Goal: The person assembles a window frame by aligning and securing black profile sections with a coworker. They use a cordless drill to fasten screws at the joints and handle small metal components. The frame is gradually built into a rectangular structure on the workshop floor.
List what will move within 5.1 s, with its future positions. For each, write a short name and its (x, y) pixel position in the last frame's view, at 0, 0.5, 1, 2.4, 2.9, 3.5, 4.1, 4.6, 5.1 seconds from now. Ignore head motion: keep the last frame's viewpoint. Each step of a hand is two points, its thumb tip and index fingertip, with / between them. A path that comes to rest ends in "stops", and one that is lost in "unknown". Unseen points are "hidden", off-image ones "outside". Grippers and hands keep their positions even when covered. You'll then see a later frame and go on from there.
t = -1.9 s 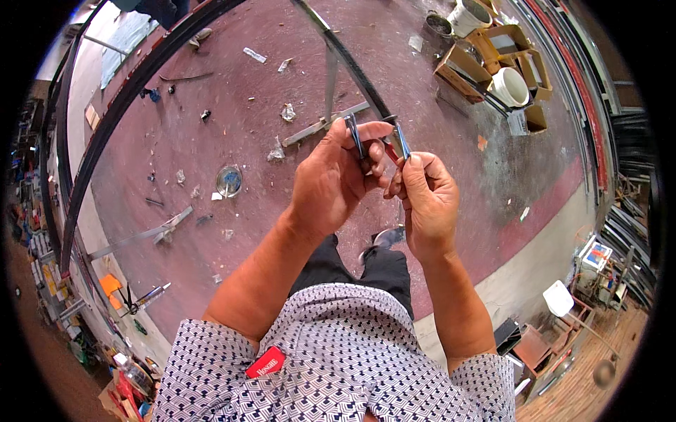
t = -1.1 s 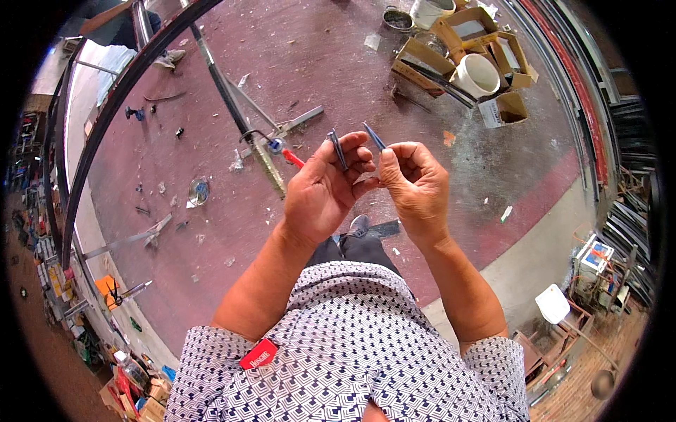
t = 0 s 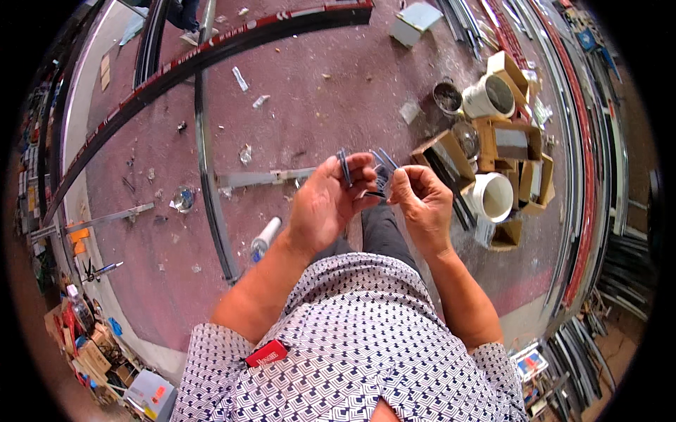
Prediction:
small bunch of long screws: (345, 168) (336, 27) outside outside outside outside hidden hidden hidden
long silver screw: (389, 159) (394, 19) outside outside outside outside outside outside outside
long silver screw: (381, 161) (390, 23) outside outside outside outside outside outside outside
left hand: (331, 158)/(367, 160) (337, 33)/(360, 33) outside outside outside outside outside outside outside
right hand: (397, 173)/(394, 176) (406, 27)/(404, 34) outside outside outside outside outside outside outside

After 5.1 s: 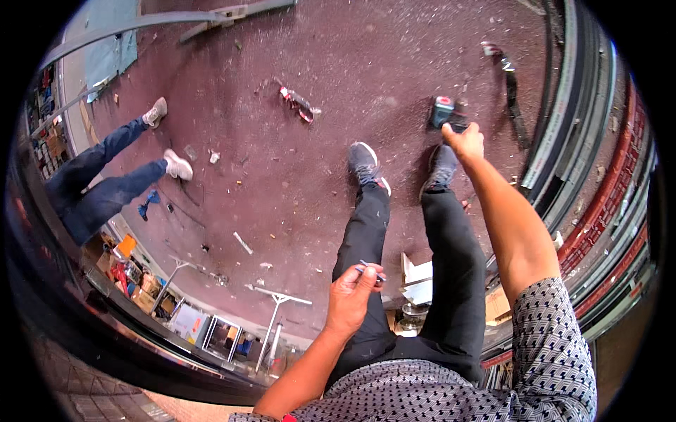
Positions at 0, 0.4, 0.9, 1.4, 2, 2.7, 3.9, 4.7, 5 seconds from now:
long silver screw: (372, 270) (366, 248) (382, 295) outside outside outside (137, 351) (137, 351) (143, 338)
long silver screw: (369, 274) (364, 253) (384, 304) outside outside outside (122, 392) (76, 346) (74, 354)
cordless drill: (449, 114) (451, 119) (388, 281) outside outside outside outside outside (288, 408)
left hand: (372, 271)/(380, 273) (364, 244)/(375, 248) (378, 311)/(397, 288) outside outside outside (122, 398)/(135, 389) (74, 343)/(88, 327) (72, 350)/(86, 333)
right hand: (443, 128)/(470, 129) (444, 134)/(465, 129) (400, 302)/(418, 268) outside outside outside outside (301, 415)/(264, 391) (303, 401)/(269, 371)

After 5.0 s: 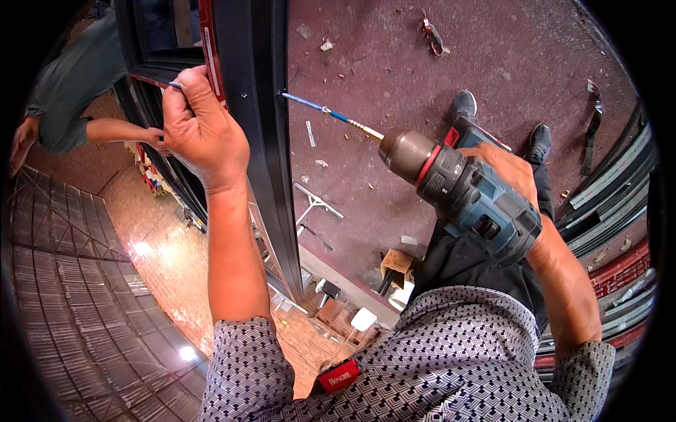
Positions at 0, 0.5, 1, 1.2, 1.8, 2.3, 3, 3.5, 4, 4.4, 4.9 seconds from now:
long silver screw: (175, 85) (175, 83) (174, 85) (172, 86) (172, 81) (173, 81) (164, 36) hidden hidden hidden hidden
cordless drill: (467, 193) (458, 185) (458, 183) (458, 185) (468, 191) (471, 184) (469, 183) (472, 188) (480, 199) stops
left hand: (191, 69)/(218, 71) (191, 71)/(216, 72) (190, 72)/(215, 70) (190, 73)/(213, 72) (189, 69)/(215, 71) (190, 71)/(214, 72) (184, 30)/(207, 44) (178, 8)/(211, 2) (181, 11)/(213, 4) outside outside
right hand: (459, 206)/(453, 161) (451, 201)/(445, 154) (449, 191)/(444, 152) (451, 193)/(444, 150) (463, 196)/(459, 160) (469, 180)/(467, 145) (462, 182)/(463, 151) (463, 186)/(465, 156) (472, 189)/(473, 160) stops

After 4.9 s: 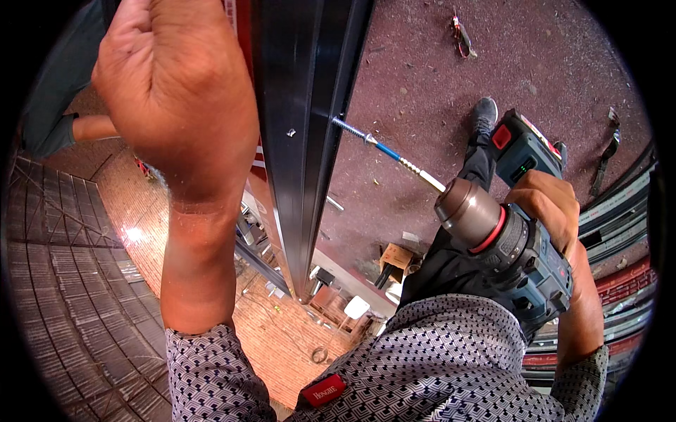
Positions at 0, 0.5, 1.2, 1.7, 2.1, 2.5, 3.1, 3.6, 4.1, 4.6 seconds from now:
long silver screw: (352, 129) (350, 134) (341, 145) (344, 150) (347, 150) (346, 148) (350, 145) (311, 90) stops
long silver screw: hidden hidden (132, 6) (116, 5) outside hidden hidden outside (157, 1) (320, 148)
cordless drill: (513, 243) (506, 247) (493, 256) (497, 263) (501, 265) (504, 262) (507, 259) (500, 237) (478, 172) (533, 271)
right hand: (503, 228)/(509, 204) (507, 227)/(511, 199) (512, 218)/(515, 195) (518, 225)/(521, 198) (520, 230)/(523, 198) (522, 227)/(526, 196) (527, 219)/(531, 188) (521, 199)/(529, 169) (486, 183)/(481, 133) (510, 252)/(522, 227)

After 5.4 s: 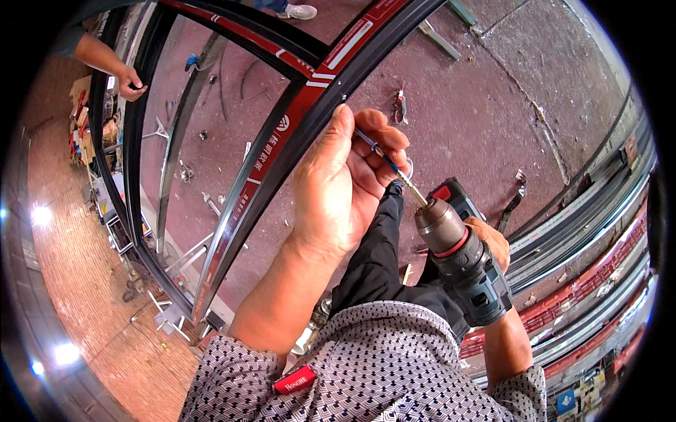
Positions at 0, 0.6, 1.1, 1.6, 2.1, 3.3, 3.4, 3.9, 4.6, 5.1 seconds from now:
long silver screw: (363, 137) (354, 109) (415, 106) (428, 121) (412, 127) (355, 113) (358, 113) (380, 113) (399, 116) (391, 116)
cordless drill: (466, 262) (476, 254) (488, 254) (492, 257) (483, 260) (458, 228) (459, 227) (465, 222) (477, 221) (476, 221)
left hand: (333, 110)/(375, 120) (364, 103)/(394, 138) (373, 127)/(409, 151) (273, 3)/(281, 16) (262, 22)/(264, 28) (247, 19)/(255, 25) (248, 19)/(256, 25) (253, 20)/(261, 26) stops
right hand: (442, 252)/(453, 229) (452, 237)/(457, 237) (458, 236)/(462, 227) (456, 247)/(470, 227) (453, 243)/(463, 233) (434, 220)/(439, 201) (435, 219)/(441, 200) (447, 214)/(453, 192) (454, 212)/(463, 196) (451, 215)/(460, 197)

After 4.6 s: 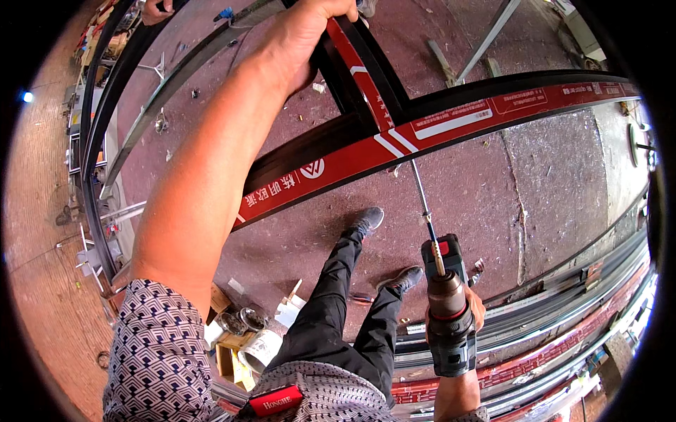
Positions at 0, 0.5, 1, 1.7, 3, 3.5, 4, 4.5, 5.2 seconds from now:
long silver screw: (419, 187) (414, 185) (418, 183) (422, 187) (416, 197) (415, 194) (404, 196) (381, 192) (348, 173)
cordless drill: (450, 319) (451, 320) (452, 322) (453, 323) (448, 317) (448, 316) (445, 312) (441, 309) (428, 305)
left hand: (355, 6)/(353, 19) (348, 4)/(347, 20) (353, 5)/(351, 19) (354, 5)/(353, 20) (348, 4)/(350, 21) (352, 2)/(352, 18) (342, 1)/(341, 16) (333, 5)/(333, 12) outside/(328, 4)
right hand: (431, 302)/(446, 292) (429, 306)/(445, 293) (432, 304)/(449, 291) (433, 303)/(448, 291) (430, 295)/(448, 280) (437, 300)/(452, 277) (439, 295)/(450, 272) (434, 291)/(447, 266) (431, 286)/(446, 262)

